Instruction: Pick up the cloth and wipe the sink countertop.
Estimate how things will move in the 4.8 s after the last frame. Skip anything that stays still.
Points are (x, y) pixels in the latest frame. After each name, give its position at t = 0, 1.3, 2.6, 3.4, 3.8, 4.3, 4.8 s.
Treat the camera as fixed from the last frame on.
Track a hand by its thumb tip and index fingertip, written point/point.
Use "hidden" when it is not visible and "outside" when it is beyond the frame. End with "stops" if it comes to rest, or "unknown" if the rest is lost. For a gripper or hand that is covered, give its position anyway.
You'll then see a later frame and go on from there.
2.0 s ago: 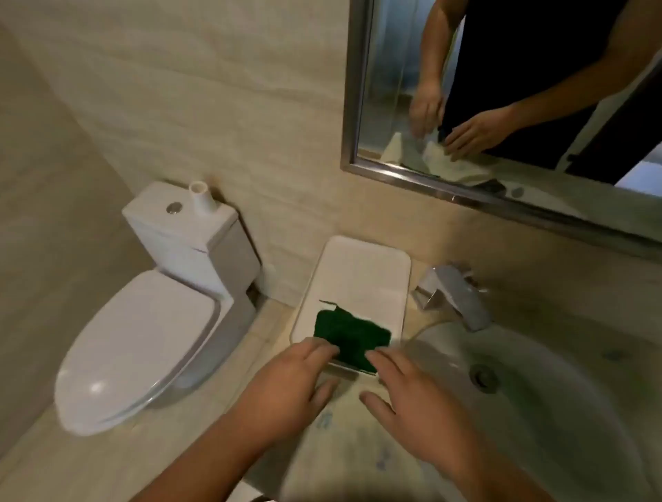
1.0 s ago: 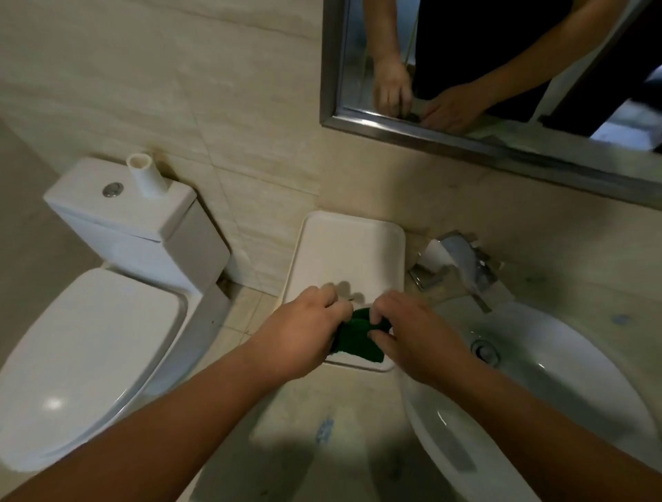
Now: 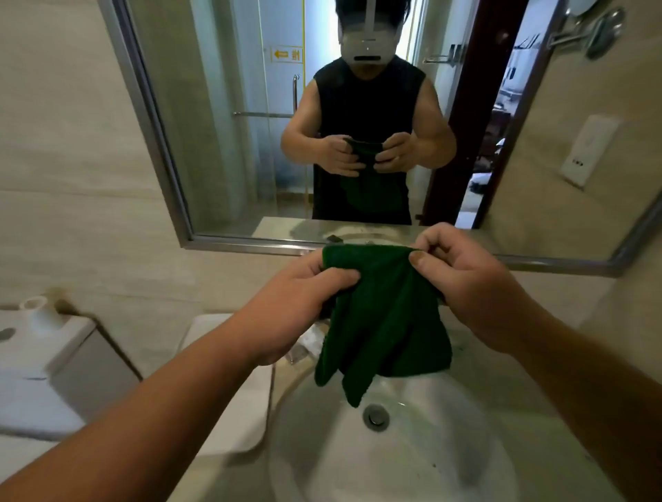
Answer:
dark green cloth: (385, 316) outside outside outside outside outside outside
left hand: (348, 277)/(367, 272) outside outside outside outside outside outside
right hand: (411, 256)/(413, 263) outside outside outside/(601, 500) outside/(539, 498) outside outside

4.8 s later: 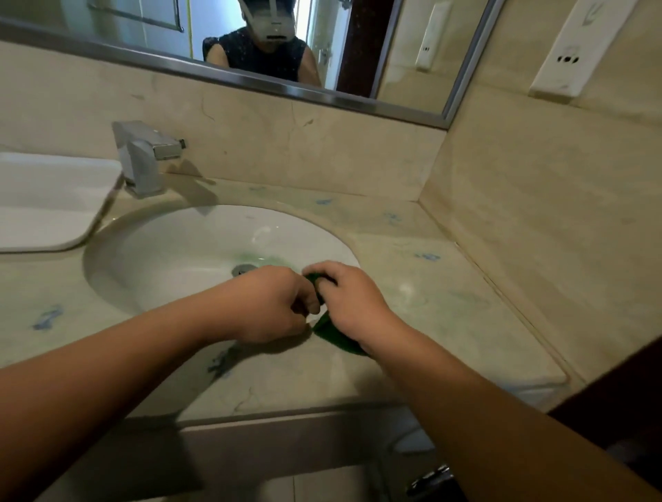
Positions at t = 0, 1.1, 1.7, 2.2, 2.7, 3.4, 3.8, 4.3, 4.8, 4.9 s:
dark green cloth: (329, 323) (459, 267) (337, 241) (415, 242) (403, 242) (407, 212) (335, 238) (333, 217) (391, 209) (390, 211)
left hand: (300, 317)/(312, 314) (390, 305)/(375, 284) (373, 293)/(350, 293) (369, 295)/(346, 296) (329, 244)/(334, 222) (306, 241)/(325, 209) (289, 230)/(310, 199) (278, 235)/(296, 195) (274, 226)/(298, 194) (274, 225)/(299, 193)
right hand: (326, 280)/(304, 273) (468, 285)/(463, 262) (357, 246)/(337, 233) (426, 250)/(421, 238) (410, 231)/(397, 218) (417, 222)/(417, 211) (352, 222)/(330, 219) (346, 224)/(331, 215) (395, 221)/(391, 208) (399, 221)/(394, 208)

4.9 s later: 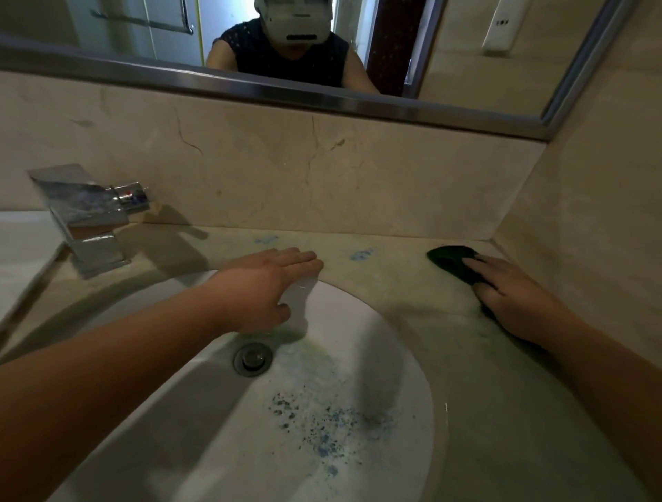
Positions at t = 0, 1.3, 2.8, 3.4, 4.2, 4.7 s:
dark green cloth: (458, 265) (348, 253) (319, 258) (224, 288) (167, 268) (355, 266)
left hand: (289, 301)/(324, 250) (274, 302)/(306, 250) (164, 318)/(199, 256) (145, 320)/(186, 258) (105, 316)/(146, 264) (157, 316)/(188, 260)
right hand: (475, 283)/(463, 260) (367, 266)/(356, 244) (325, 240)/(321, 229) (262, 263)/(230, 277) (171, 255)/(156, 235) (363, 262)/(352, 244)

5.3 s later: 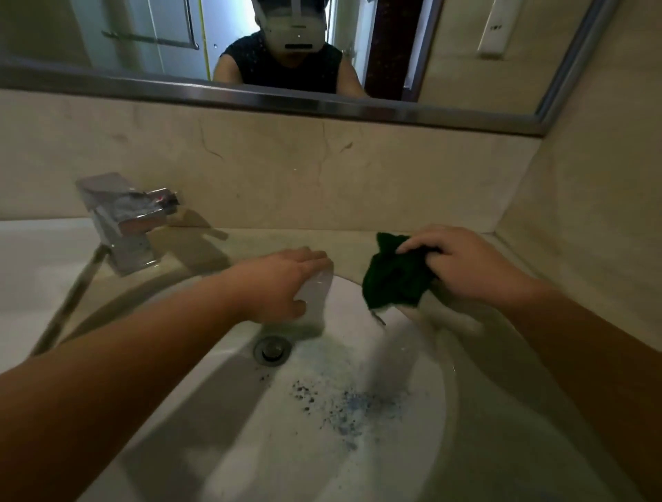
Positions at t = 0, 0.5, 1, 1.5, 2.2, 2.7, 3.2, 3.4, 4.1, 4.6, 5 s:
dark green cloth: (398, 276) (371, 301) (444, 285) (351, 313) (355, 345) (392, 340) outside outside outside outside outside
left hand: (307, 301)/(335, 252) (321, 299)/(349, 252) (320, 309)/(344, 260) (351, 296)/(346, 264) (344, 274)/(384, 259) (466, 467)/(406, 291) outside outside outside/(568, 497) outside outside
right hand: (429, 256)/(400, 252) (387, 279)/(361, 266) (445, 298)/(453, 286) (359, 217)/(346, 237) (378, 186)/(359, 241) (426, 277)/(375, 277) (587, 486)/(543, 419) outside/(520, 430) (575, 489)/(523, 424) outside outside

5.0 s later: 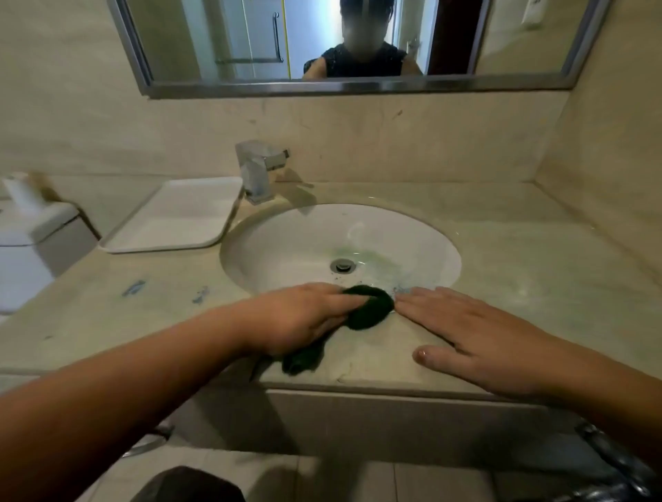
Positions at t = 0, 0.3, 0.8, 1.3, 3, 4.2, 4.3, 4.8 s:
dark green cloth: (352, 316) (351, 308) (349, 279) (390, 335) (285, 298) (100, 320) (154, 307) (176, 285)
left hand: (344, 314)/(375, 294) (338, 321)/(372, 288) (343, 303)/(367, 267) (359, 359)/(397, 327) (315, 244)/(308, 242) (120, 339)/(122, 285) (181, 325)/(178, 272) (173, 259)/(184, 217)
right hand: (417, 350)/(393, 295) (417, 354)/(390, 300) (412, 354)/(387, 301) (405, 347)/(386, 305) (362, 308)/(349, 261) (283, 373)/(290, 295) (280, 376)/(288, 297) (294, 376)/(308, 301)

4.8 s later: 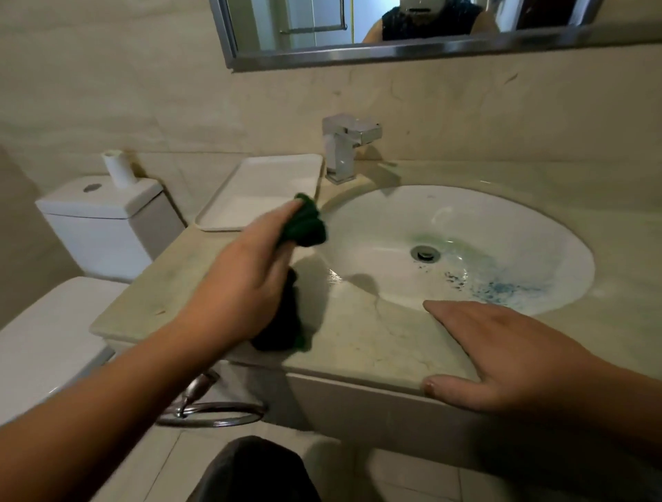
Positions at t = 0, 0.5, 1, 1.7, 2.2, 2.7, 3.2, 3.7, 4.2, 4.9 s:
dark green cloth: (290, 271) (440, 299) (131, 281) (379, 233) (170, 279) (313, 263) (185, 263) (151, 261) (319, 243) (256, 277)
left hand: (289, 244)/(297, 199) (437, 279)/(444, 259) (143, 272)/(153, 253) (364, 235)/(373, 201) (176, 287)/(190, 246) (324, 285)/(343, 246) (209, 274)/(216, 243) (150, 249)/(169, 237) (327, 262)/(346, 237) (279, 300)/(304, 259)
right hand: (422, 383)/(420, 296) (419, 380)/(430, 324) (374, 382)/(369, 282) (374, 386)/(374, 283) (351, 384)/(347, 276) (356, 385)/(352, 281) (358, 387)/(353, 283) (359, 388)/(354, 286) (363, 384)/(360, 283) (359, 388)/(365, 279)

